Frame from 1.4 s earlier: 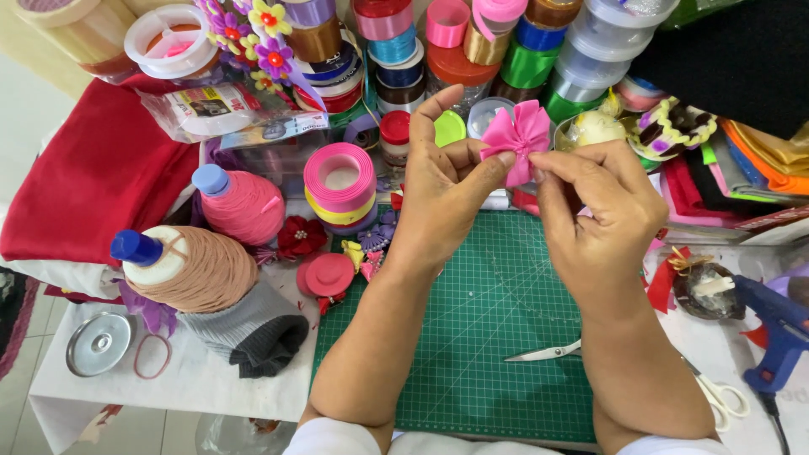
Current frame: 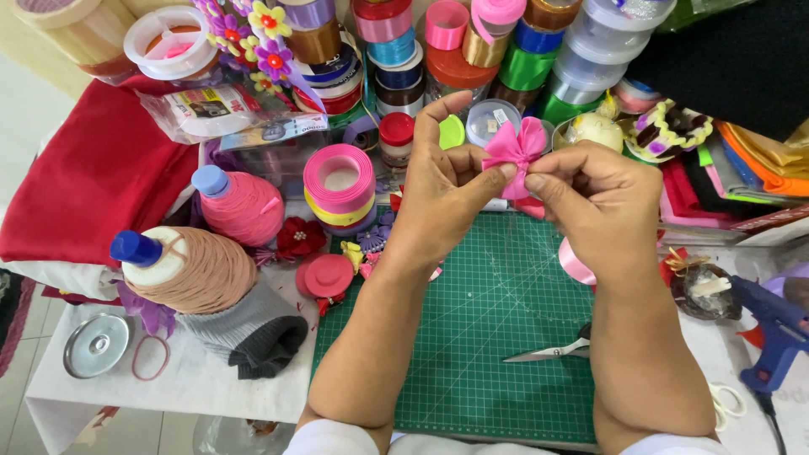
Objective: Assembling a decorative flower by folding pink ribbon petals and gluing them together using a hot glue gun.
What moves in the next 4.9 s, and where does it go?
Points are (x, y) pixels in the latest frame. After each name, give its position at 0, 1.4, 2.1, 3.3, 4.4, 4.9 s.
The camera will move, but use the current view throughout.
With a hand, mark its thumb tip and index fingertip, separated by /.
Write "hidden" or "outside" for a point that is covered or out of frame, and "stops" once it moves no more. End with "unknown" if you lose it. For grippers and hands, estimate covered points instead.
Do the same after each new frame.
pink ribbon flower: (516, 154) (520, 152) (533, 153) (524, 160) (479, 138) (427, 116)
left hand: (511, 170)/(475, 103) (511, 169)/(475, 102) (524, 177)/(484, 96) (512, 182)/(486, 109) (466, 158)/(432, 82) (416, 135)/(382, 76)
right hand: (527, 174)/(533, 172) (543, 172)/(545, 185) (541, 160)/(541, 167) (524, 177)/(528, 177) unknown

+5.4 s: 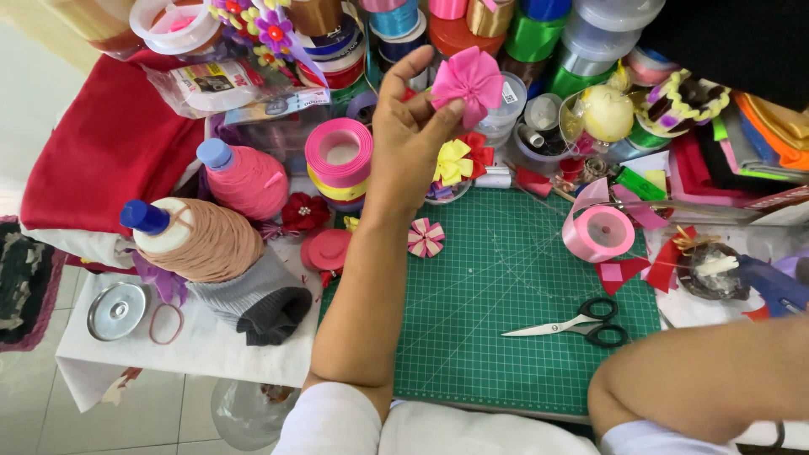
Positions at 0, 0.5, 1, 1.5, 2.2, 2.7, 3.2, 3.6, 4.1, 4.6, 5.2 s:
pink ribbon flower: (468, 85) (529, 120) (525, 128) (513, 119) (515, 112) (517, 115) (517, 114) (521, 116) (528, 111) (533, 116) (535, 118)
sewing needle with thread: hidden (535, 131) (532, 136) (560, 108) (519, 133) (519, 133) (519, 134) (522, 137) (534, 135) (530, 132) (580, 127)
left hand: (462, 105)/(434, 55) (527, 138)/(521, 97) (529, 129)/(517, 109) (508, 119)/(505, 106) (508, 115)/(502, 93) (509, 119)/(493, 83) (507, 120)/(486, 83) (512, 123)/(488, 85) (521, 129)/(490, 82) (527, 134)/(496, 78) (531, 132)/(501, 84)
right hand: (801, 164)/(803, 158) (539, 126)/(542, 132) (535, 133)/(540, 140) (573, 116)/(556, 122) (528, 138)/(523, 133) (533, 139)/(521, 135) (532, 136)/(518, 135) (528, 133)/(522, 137) (540, 127)/(546, 127) (541, 119)/(540, 125) (603, 136)/(596, 141)

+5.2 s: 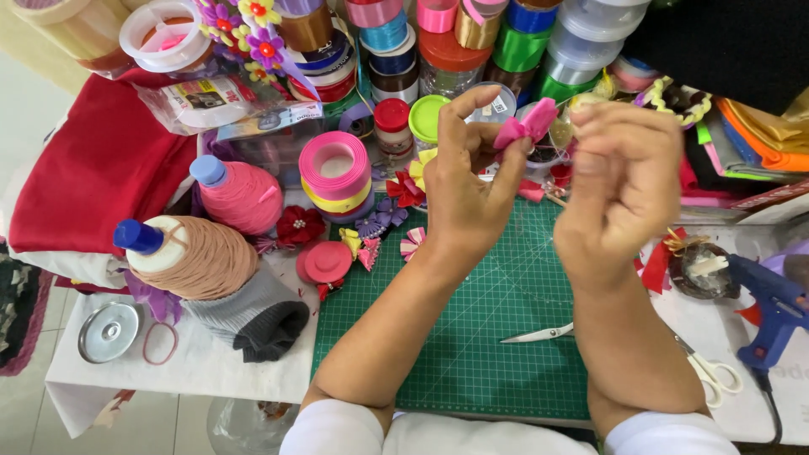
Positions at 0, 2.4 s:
pink ribbon flower: (527, 125) (481, 119)
sewing needle with thread: (571, 134) (705, 83)
left hand: (523, 139)/(492, 94) (470, 123)/(429, 77)
right hand: (594, 142)/(588, 146) (674, 87)/(677, 77)

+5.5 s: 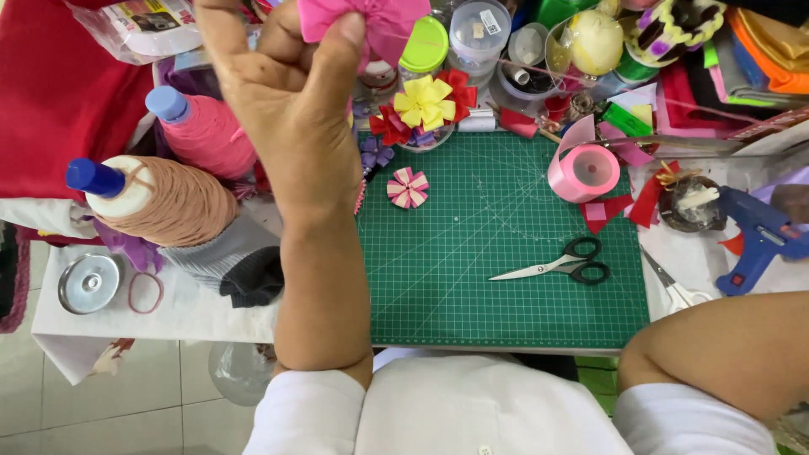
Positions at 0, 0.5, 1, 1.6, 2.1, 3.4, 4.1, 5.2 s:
pink ribbon flower: (367, 19) (454, 135) (440, 145) (440, 147) (444, 148) (456, 154) (446, 149) (386, 126)
pink and cream striped ribbon flower: (407, 188) (407, 188) (407, 188) hidden hidden hidden hidden (384, 192)
black-handled scissors: (556, 265) (556, 265) (556, 265) (556, 265) (557, 272) (485, 227) (504, 229) (501, 252)
sewing needle with thread: hidden (515, 122) (480, 112) hidden hidden hidden hidden hidden
left hand: (358, 26)/outside (447, 138)/(442, 124) (434, 151)/(430, 134) (439, 154)/(430, 132) (441, 159)/(437, 135) (453, 167)/(443, 139) (443, 161)/(431, 133) (386, 134)/(373, 117)

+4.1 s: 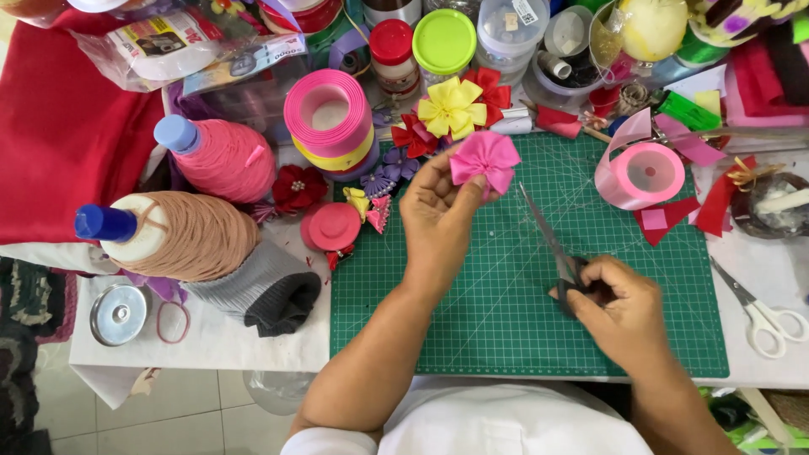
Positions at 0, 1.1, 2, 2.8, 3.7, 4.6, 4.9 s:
pink ribbon flower: (485, 162) (415, 139) (535, 187) (530, 201) (528, 195) (536, 187) (544, 180)
pink and cream striped ribbon flower: hidden (435, 218) (536, 208) (538, 214) (535, 210) (539, 204) (544, 198)
black-handled scissors: (557, 253) (573, 291) stops
left hand: (483, 176)/(467, 144) (415, 148)/(400, 129) (524, 203)/(534, 175) (529, 220)/(522, 169) (528, 210)/(482, 149) (522, 198)/(469, 145) (515, 195)/(473, 140)
right hand: (566, 293)/(582, 293) (450, 211)/(449, 202) (539, 202)/(554, 193) (535, 209)/(532, 183) (529, 196)/(533, 183) (534, 192)/(537, 180) (543, 186)/(546, 178)

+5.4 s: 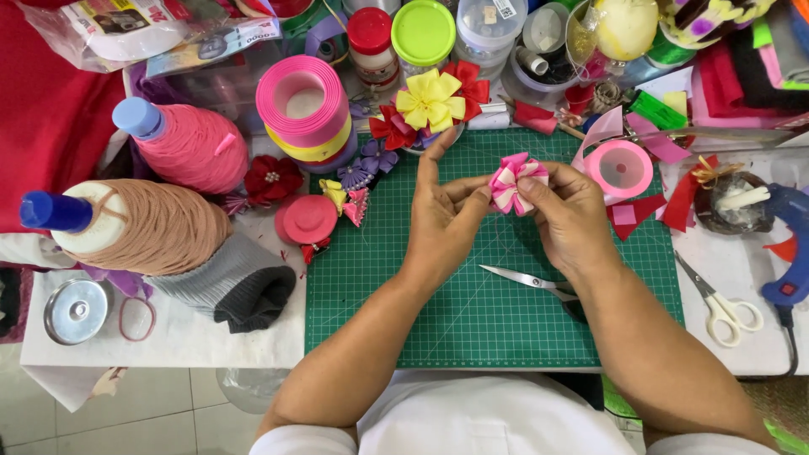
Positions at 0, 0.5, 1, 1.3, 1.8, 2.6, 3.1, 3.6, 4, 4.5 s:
pink ribbon flower: (517, 172) (508, 179) (496, 182) (500, 187) (506, 194) (490, 176) (496, 181) (503, 183) (503, 182) (511, 175)
pink and cream striped ribbon flower: (514, 188) (510, 193) (503, 196) (505, 203) (508, 209) (488, 191) (495, 196) (501, 198) (502, 196) (507, 191)
left hand: (486, 191)/(452, 132) (496, 194)/(447, 135) (504, 192)/(456, 137) (505, 200)/(458, 139) (505, 207)/(468, 146) (486, 186)/(442, 143) (494, 193)/(450, 147) (498, 196)/(459, 152) (493, 193)/(451, 148) (506, 201)/(459, 149)
right hand: (517, 178)/(521, 169) (504, 185)/(509, 171) (520, 180)/(520, 169) (526, 175)/(520, 175) (509, 189)/(507, 175) (510, 188)/(519, 187) (505, 189)/(512, 184) (496, 195)/(502, 185) (494, 192)/(496, 188) (500, 185)/(503, 183)

